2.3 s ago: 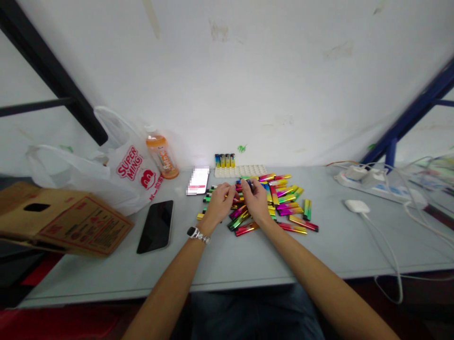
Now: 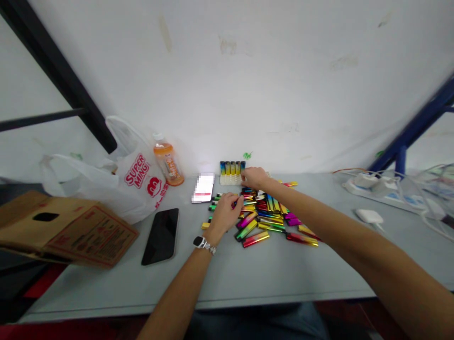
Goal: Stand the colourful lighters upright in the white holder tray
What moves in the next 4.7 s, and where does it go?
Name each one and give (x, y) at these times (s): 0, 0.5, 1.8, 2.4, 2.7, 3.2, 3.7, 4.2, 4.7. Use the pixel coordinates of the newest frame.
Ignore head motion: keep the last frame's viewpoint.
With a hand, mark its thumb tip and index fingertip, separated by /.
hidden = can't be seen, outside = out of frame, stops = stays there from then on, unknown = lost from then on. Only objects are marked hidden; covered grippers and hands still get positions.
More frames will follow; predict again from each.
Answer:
blue and gold lighter: hidden hidden (271, 184) (266, 196) (267, 197) (269, 198) (268, 198) (269, 199) (260, 183)
right hand: (243, 183)/(244, 181) (254, 185)/(251, 184) (262, 180)/(261, 183) (260, 186)/(256, 200) (260, 189)/(258, 204) (257, 194)/(255, 203) stops

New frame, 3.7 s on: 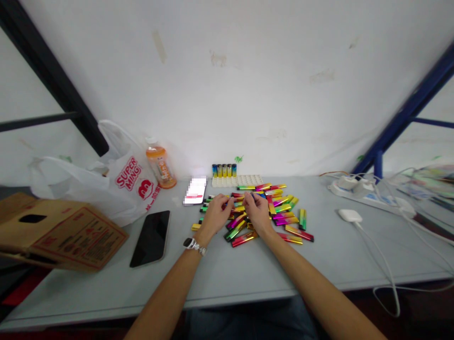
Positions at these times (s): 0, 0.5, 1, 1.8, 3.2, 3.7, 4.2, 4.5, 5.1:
blue and gold lighter: (253, 198) (254, 199) (248, 186) (241, 170) stops
blue and gold lighter: hidden hidden hidden (257, 203) (257, 203) (257, 203) (262, 199) (258, 197) (243, 193)
left hand: (234, 198)/(234, 210) (235, 199)/(234, 211) (235, 200)/(234, 210) (234, 200)/(233, 211) (233, 199)/(233, 211) (235, 200)/(234, 211) (241, 202)/(239, 211) (243, 202)/(241, 211) (239, 201)/(239, 208)

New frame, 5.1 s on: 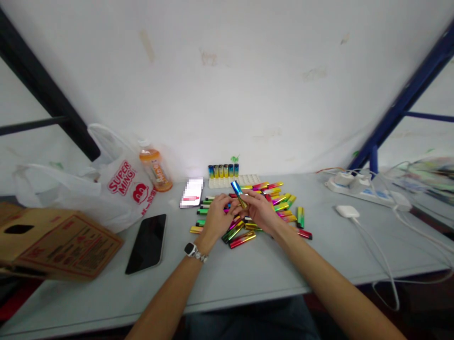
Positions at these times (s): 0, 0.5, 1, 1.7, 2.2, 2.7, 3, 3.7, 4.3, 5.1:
blue and gold lighter: (238, 194) (247, 198) (249, 204) (249, 197) (251, 201) (250, 199) (249, 185) (239, 168) stops
right hand: (240, 198)/(241, 194) (249, 182)/(243, 199) (247, 193)/(245, 207) (241, 191)/(243, 199) (243, 195)/(246, 205) (241, 194)/(242, 199) (243, 184)/(244, 183) (241, 167)/(240, 165) (242, 167)/(240, 165) (252, 186)/(255, 184)

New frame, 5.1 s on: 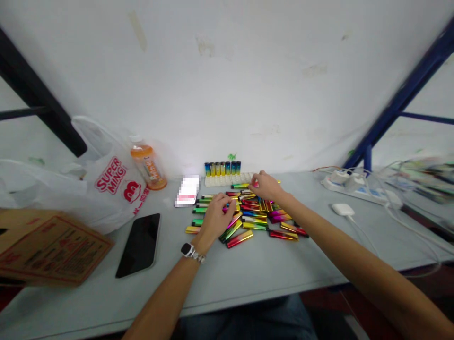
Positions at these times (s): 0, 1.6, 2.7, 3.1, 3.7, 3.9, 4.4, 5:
blue and gold lighter: (262, 203) (248, 199) (250, 199) (252, 195) (248, 168) (243, 167) stops
right hand: (250, 185)/(253, 183) (244, 189)/(245, 203) (247, 194)/(247, 203) (244, 190)/(244, 193) (247, 166)/(249, 162) (245, 164)/(247, 162) (246, 166)/(244, 163) (245, 177)/(245, 167)

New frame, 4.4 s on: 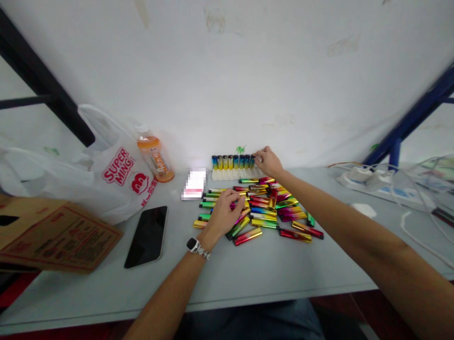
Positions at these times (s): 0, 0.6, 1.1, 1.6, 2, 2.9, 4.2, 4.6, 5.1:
blue and gold lighter: (264, 217) (264, 217) (259, 212) (259, 189) (255, 184) hidden (266, 187) (271, 167) (262, 160)
left hand: (244, 197)/(244, 207) (241, 194)/(241, 205) (236, 191)/(238, 200) (235, 191)/(236, 200) (231, 190)/(232, 199) (235, 193)/(236, 202) (236, 193)/(236, 202) (241, 193)/(240, 204) (241, 194)/(240, 206)
right hand: (255, 160)/(253, 156) (254, 171)/(254, 161) (259, 216)/(263, 209) (252, 192)/(255, 193) (260, 173)/(256, 173) unknown

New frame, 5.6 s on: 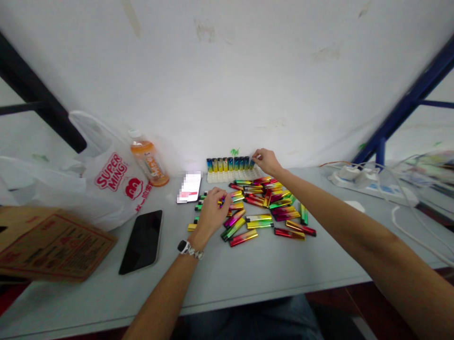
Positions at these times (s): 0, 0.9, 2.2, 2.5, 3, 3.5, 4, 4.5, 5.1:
blue and gold lighter: hidden (232, 201) (255, 193) (255, 196) (257, 196) (256, 196) (250, 177) (261, 161) (259, 162)
left hand: (230, 195)/(231, 204) (215, 188)/(220, 198) (220, 189)/(225, 199) (222, 191)/(226, 201) (222, 191)/(226, 201) (224, 191)/(228, 201) stops
right hand: (254, 159)/(252, 160) (242, 197)/(236, 194) (257, 178)/(249, 195) (256, 183)/(252, 198) (262, 178)/(252, 198) (257, 184)/(253, 197) (249, 175)/(247, 176) (256, 156)/(259, 157) (256, 161)/(258, 156)

